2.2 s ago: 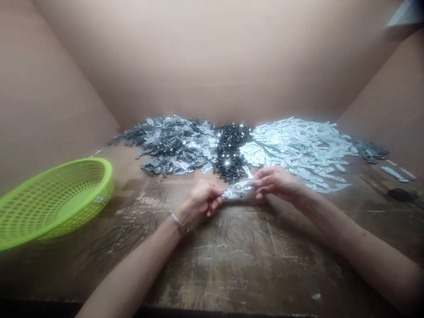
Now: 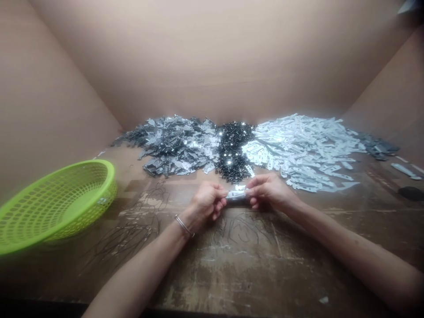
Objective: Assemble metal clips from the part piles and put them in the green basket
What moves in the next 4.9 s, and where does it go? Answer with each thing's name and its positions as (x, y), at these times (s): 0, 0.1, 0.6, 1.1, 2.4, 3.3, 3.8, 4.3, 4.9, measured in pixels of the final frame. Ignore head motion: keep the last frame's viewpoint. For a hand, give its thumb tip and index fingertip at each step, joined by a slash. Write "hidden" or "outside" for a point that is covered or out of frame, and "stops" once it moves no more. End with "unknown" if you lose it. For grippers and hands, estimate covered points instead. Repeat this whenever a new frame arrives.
metal clip base plate: (235, 194) (236, 194) (236, 192) (237, 193) (238, 192) (217, 170) (70, 210) stops
silver metal strip: (238, 190) (239, 190) (239, 190) (238, 191) (239, 193) (216, 171) hidden hidden hidden
left hand: (228, 195)/(226, 196) (229, 194)/(226, 195) (229, 191)/(226, 195) (241, 197)/(237, 201) (239, 194)/(236, 199) (212, 169)/(211, 177) (34, 152)/(42, 174) (216, 177)/(214, 177) (213, 162)/(216, 162)
right hand: (248, 194)/(247, 190) (247, 193)/(247, 190) (246, 194)/(247, 187) (244, 196)/(240, 184) (243, 192)/(247, 200) (245, 185)/(242, 196) unknown

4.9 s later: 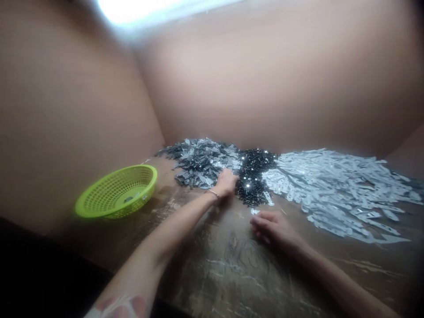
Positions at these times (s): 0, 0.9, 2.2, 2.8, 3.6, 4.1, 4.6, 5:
metal clip base plate: hidden (246, 186) (259, 208) (254, 214) (251, 212) (252, 213) (244, 215) (243, 214)
left hand: (233, 182)/(236, 182) (244, 178)/(240, 180) (249, 205)/(247, 212) (243, 213)/(239, 215) (241, 211)/(237, 213) (243, 212)/(239, 215) stops
right hand: (254, 217)/(257, 229) (263, 206)/(261, 208) (270, 210)/(272, 220) (269, 209)/(269, 212) (263, 196)/(262, 199) (270, 201)/(271, 204) (248, 213)/(247, 213) (245, 217)/(243, 217)

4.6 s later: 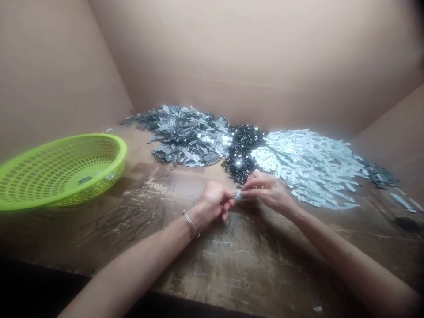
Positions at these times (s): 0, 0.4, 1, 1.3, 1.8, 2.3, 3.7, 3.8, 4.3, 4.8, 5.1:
metal clip base plate: (238, 194) (237, 194) (237, 194) (246, 190) (246, 191) (246, 191) (241, 191) (240, 191) (246, 190) stops
right hand: (244, 192)/(243, 192) (240, 196)/(238, 196) (241, 196)/(239, 194) (264, 173)/(263, 173) (257, 172)/(254, 171) (259, 171)/(258, 173) (252, 192)/(250, 192) (252, 193)/(249, 193) (271, 179)/(269, 179) (299, 176)/(295, 174) (302, 176)/(288, 174)

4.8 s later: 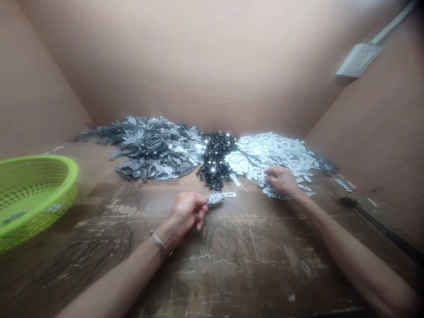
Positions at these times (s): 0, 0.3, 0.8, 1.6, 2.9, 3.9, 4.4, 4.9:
metal clip base plate: (221, 197) (221, 197) (222, 199) (216, 200) (213, 202) (213, 201) (213, 199) (216, 198)
silver metal strip: hidden (257, 165) (251, 162) (233, 198) (218, 199) stops
right hand: (267, 176)/(264, 174) (270, 176)/(259, 175) (256, 170)/(256, 170) (241, 198)/(236, 194) (226, 198)/(227, 194) (224, 198)/(224, 194) (223, 195)/(222, 189) (221, 197)/(220, 186)

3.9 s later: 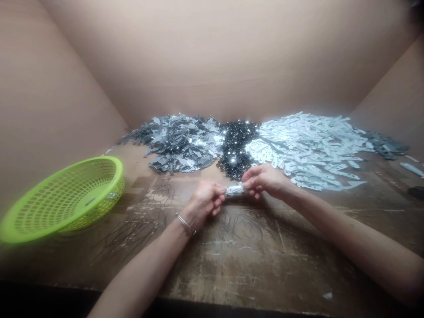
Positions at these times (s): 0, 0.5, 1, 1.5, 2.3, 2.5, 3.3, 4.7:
metal clip base plate: (234, 191) (234, 189) (238, 188) (233, 191) (235, 187) (217, 174) (66, 176) (74, 211)
silver metal strip: (237, 189) (236, 187) (238, 186) (232, 191) (236, 188) (217, 175) (49, 180) hidden
left hand: (226, 190)/(223, 193) (226, 189)/(223, 190) (231, 189)/(227, 189) (232, 194)/(227, 199) (232, 190)/(229, 191) (218, 177)/(219, 182) (17, 138)/(13, 159) (219, 153)/(217, 154)
right hand: (244, 187)/(245, 183) (243, 185)/(242, 178) (242, 186)/(240, 176) (236, 189)/(238, 186) (238, 183)/(239, 177) (238, 176)/(239, 179) (235, 190)/(236, 184) (236, 187)/(234, 186)

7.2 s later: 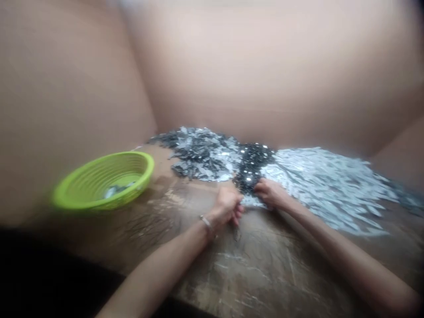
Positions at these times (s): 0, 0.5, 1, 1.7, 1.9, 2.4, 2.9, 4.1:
left hand: (246, 197)/(244, 202) (250, 198)/(250, 206) (248, 201)/(246, 207) (254, 206)/(252, 212) (253, 205)/(252, 212) (252, 203)/(252, 210) stops

